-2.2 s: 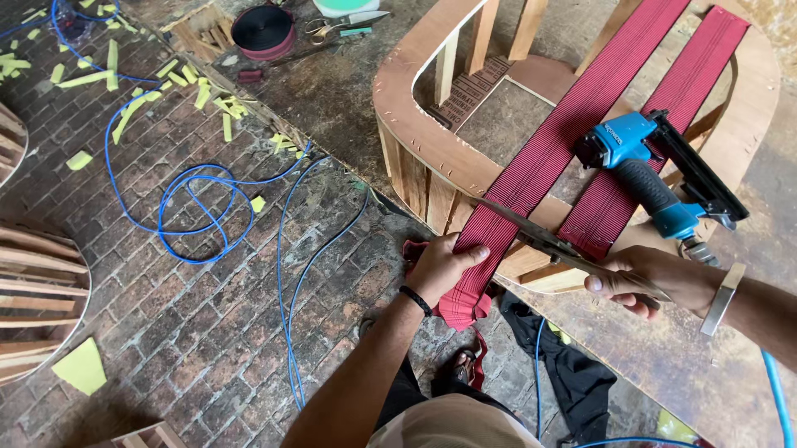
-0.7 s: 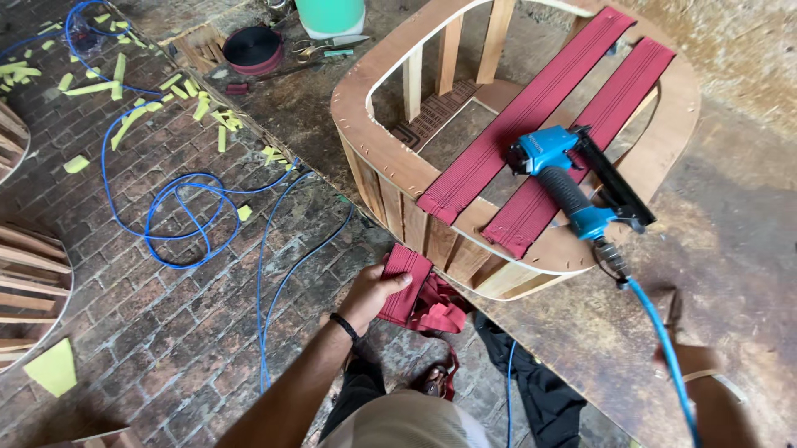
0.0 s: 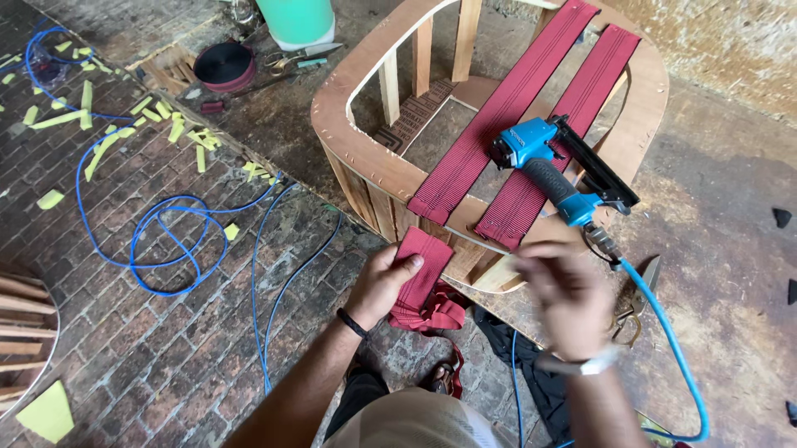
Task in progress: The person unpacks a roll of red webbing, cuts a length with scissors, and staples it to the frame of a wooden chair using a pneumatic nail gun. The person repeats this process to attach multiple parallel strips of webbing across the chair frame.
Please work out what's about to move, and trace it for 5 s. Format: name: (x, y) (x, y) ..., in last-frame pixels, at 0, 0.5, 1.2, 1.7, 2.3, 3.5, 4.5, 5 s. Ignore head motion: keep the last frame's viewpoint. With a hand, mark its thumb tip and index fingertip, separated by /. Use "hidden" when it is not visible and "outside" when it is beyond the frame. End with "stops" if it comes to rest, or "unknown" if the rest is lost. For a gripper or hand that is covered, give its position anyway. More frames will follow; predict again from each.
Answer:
blue pneumatic staple gun: (555, 174) (555, 174) (555, 174) (560, 168) (592, 115) outside outside (592, 75)
long length of red webbing: (421, 271) (366, 235) (358, 190) (430, 124) (486, 128) (508, 97) (505, 109) (497, 116)
left hand: (418, 259)/(423, 258) (366, 220)/(366, 187) (375, 163)/(379, 157) (485, 10)/outside (562, 5)/(555, 1) outside (557, 17)/outside (551, 12)/outside
right hand: (546, 266)/(544, 257) (386, 222)/(388, 203) (382, 175)/(390, 171) (520, 179)/(585, 142) (556, 115)/(587, 118) outside outside (556, 101)/(590, 72)

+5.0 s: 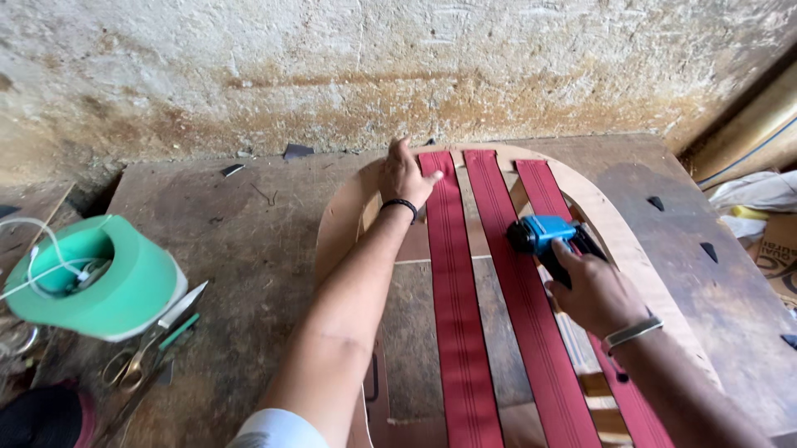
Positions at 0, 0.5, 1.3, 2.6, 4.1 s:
blue pneumatic staple gun: (560, 246) (580, 293) (580, 293) (580, 293) outside
long length of red webbing: (455, 292) (482, 330) (458, 407) (467, 440) (475, 428)
left hand: (439, 175)/(405, 142) (496, 287)/(508, 284) (470, 403)/(485, 424) outside outside
right hand: (544, 285)/(551, 241) outside/(555, 403) outside/(516, 407) outside/(512, 428) outside

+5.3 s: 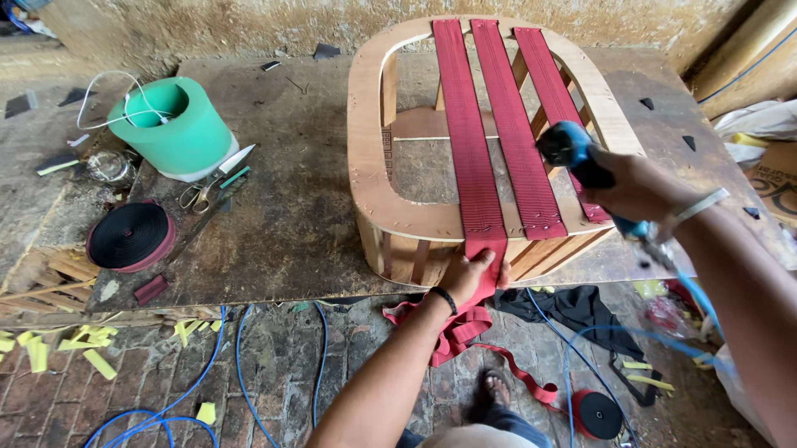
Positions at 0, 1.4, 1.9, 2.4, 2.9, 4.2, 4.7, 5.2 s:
large brass-handled scissors: hidden (638, 269) (601, 277) (528, 242) (528, 242) (552, 101) (602, 92) (602, 92)
blue pneumatic staple gun: (592, 172) (585, 145) stops
long length of red webbing: (483, 236) (466, 268) (473, 283) (474, 285) (471, 286) (452, 308) (414, 159) (434, 139)
left hand: (489, 251)/(495, 250) (468, 257)/(470, 259) (482, 267)/(473, 267) (478, 270)/(474, 264) (476, 277)/(473, 274) (448, 290)/(444, 275) (411, 69)/(413, 60) (419, 35)/(420, 38)
right hand: (579, 196)/(582, 161) (615, 289)/(618, 298) (667, 303)/(643, 295) (556, 233)/(573, 250) (555, 247)/(579, 247) (577, 128)/(574, 113) (470, 186)/(450, 152) (437, 130)/(449, 105)

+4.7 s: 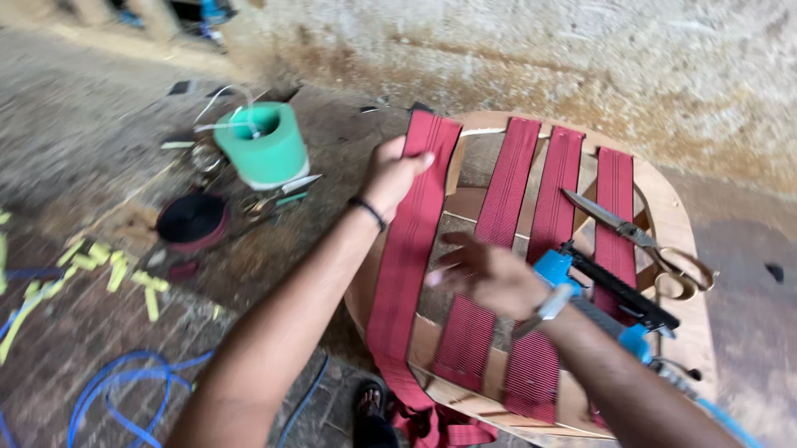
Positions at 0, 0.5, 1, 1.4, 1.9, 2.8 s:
long length of red webbing: (411, 236) (458, 217) (456, 205) (459, 209) stops
left hand: (429, 155)/(433, 146) (479, 116)/(480, 118) (485, 118)/(489, 108) (477, 119)/(480, 104) (476, 115)/(479, 115) (482, 115)/(476, 113)
right hand: (441, 285)/(439, 243) (453, 212)/(476, 191) (484, 123)/(500, 109) (491, 122)/(492, 114) (493, 113)/(495, 113) (528, 177)/(545, 188)

